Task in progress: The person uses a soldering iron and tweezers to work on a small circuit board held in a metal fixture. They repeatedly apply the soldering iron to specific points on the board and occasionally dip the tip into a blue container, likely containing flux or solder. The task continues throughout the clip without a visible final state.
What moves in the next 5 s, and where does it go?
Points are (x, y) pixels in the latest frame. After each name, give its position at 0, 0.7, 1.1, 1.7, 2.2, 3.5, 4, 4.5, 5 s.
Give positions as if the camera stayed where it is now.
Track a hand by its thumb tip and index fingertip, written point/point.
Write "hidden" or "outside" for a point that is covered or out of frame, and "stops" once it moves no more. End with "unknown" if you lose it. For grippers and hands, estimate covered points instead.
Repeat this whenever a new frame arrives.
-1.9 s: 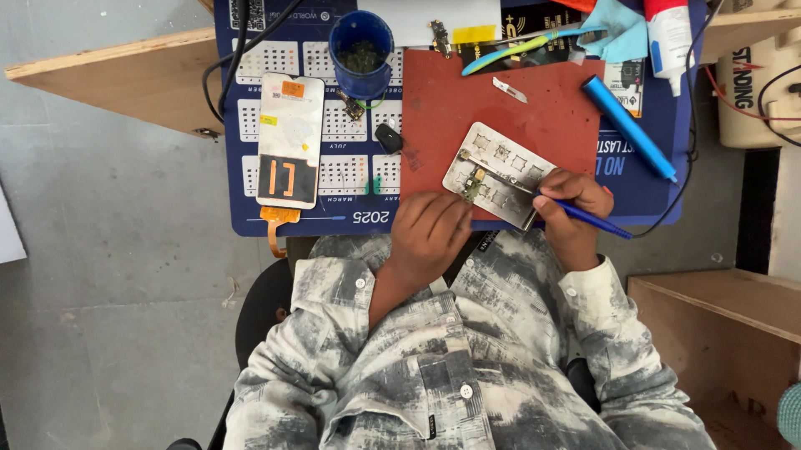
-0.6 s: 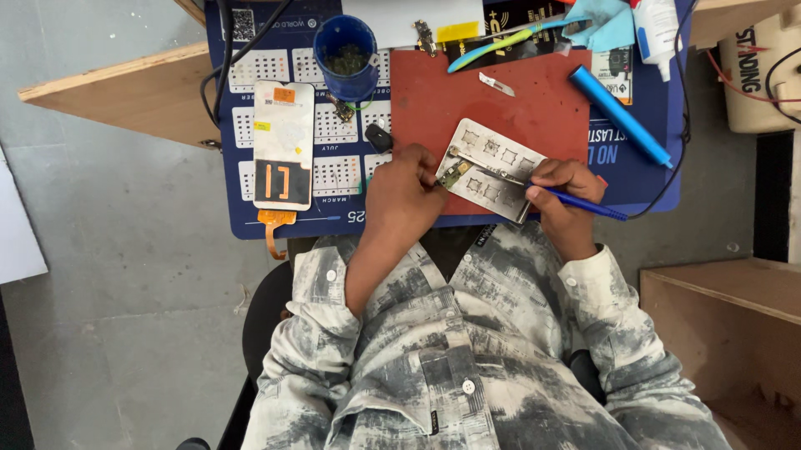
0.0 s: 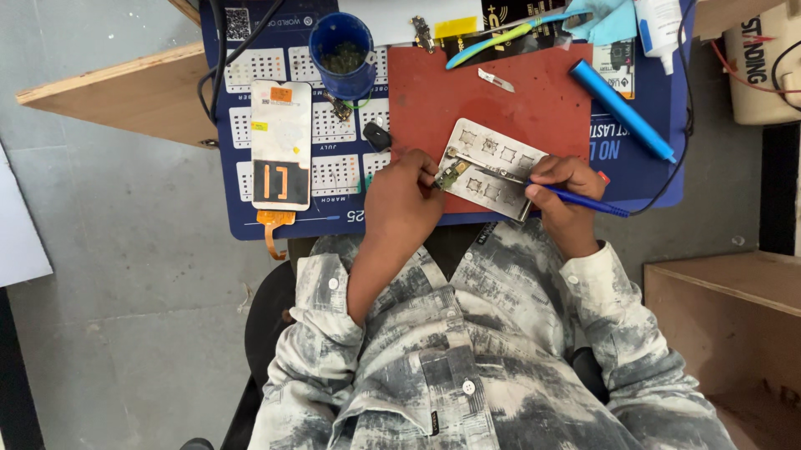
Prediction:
blue soldering iron: (561, 194) (535, 199) stops
right hand: (527, 188)/(540, 185) (504, 194)/(515, 190) (504, 192)/(516, 190) (508, 193)/(520, 190) (515, 190)/(528, 188) (514, 194)/(526, 191) stops

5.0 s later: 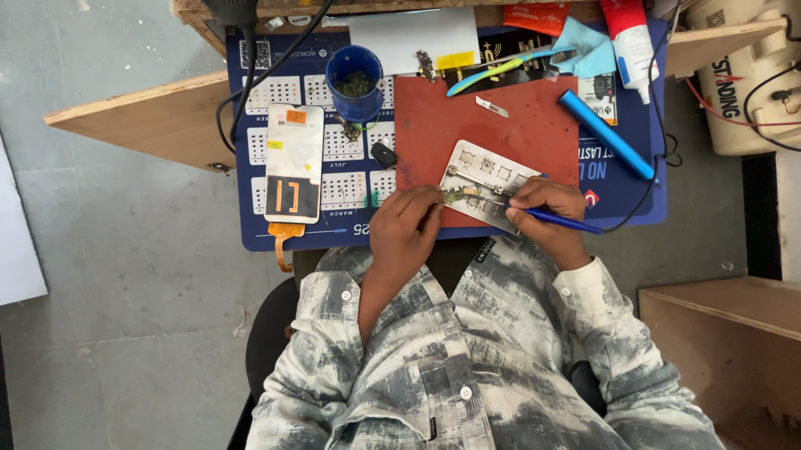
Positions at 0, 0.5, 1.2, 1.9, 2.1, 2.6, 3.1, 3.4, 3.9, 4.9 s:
blue soldering iron: (534, 214) (544, 209) (546, 208) (555, 204) (558, 202) (562, 203) (564, 202) (562, 202) (550, 208) (526, 211)
small green circuit board: (459, 196) (462, 202) (455, 191) (457, 193) (454, 193) (437, 191) (429, 164) (428, 149) (435, 162) (458, 186)
left hand: (439, 203)/(439, 196) (439, 207)/(440, 198) (440, 204)/(438, 191) (439, 202)/(434, 192) (433, 201)/(427, 188) (418, 194)/(415, 174) (404, 175)/(390, 152) (408, 169)/(393, 147) (421, 178)/(413, 152) (433, 191)/(430, 177)
right hand: (509, 211)/(518, 208) (518, 205)/(528, 202) (521, 205)/(530, 202) (531, 201)/(539, 196) (537, 199)/(545, 194) (541, 200)/(549, 195) (542, 199)/(550, 195) (542, 199)/(549, 194) (524, 202)/(532, 199) (502, 211)/(511, 204)

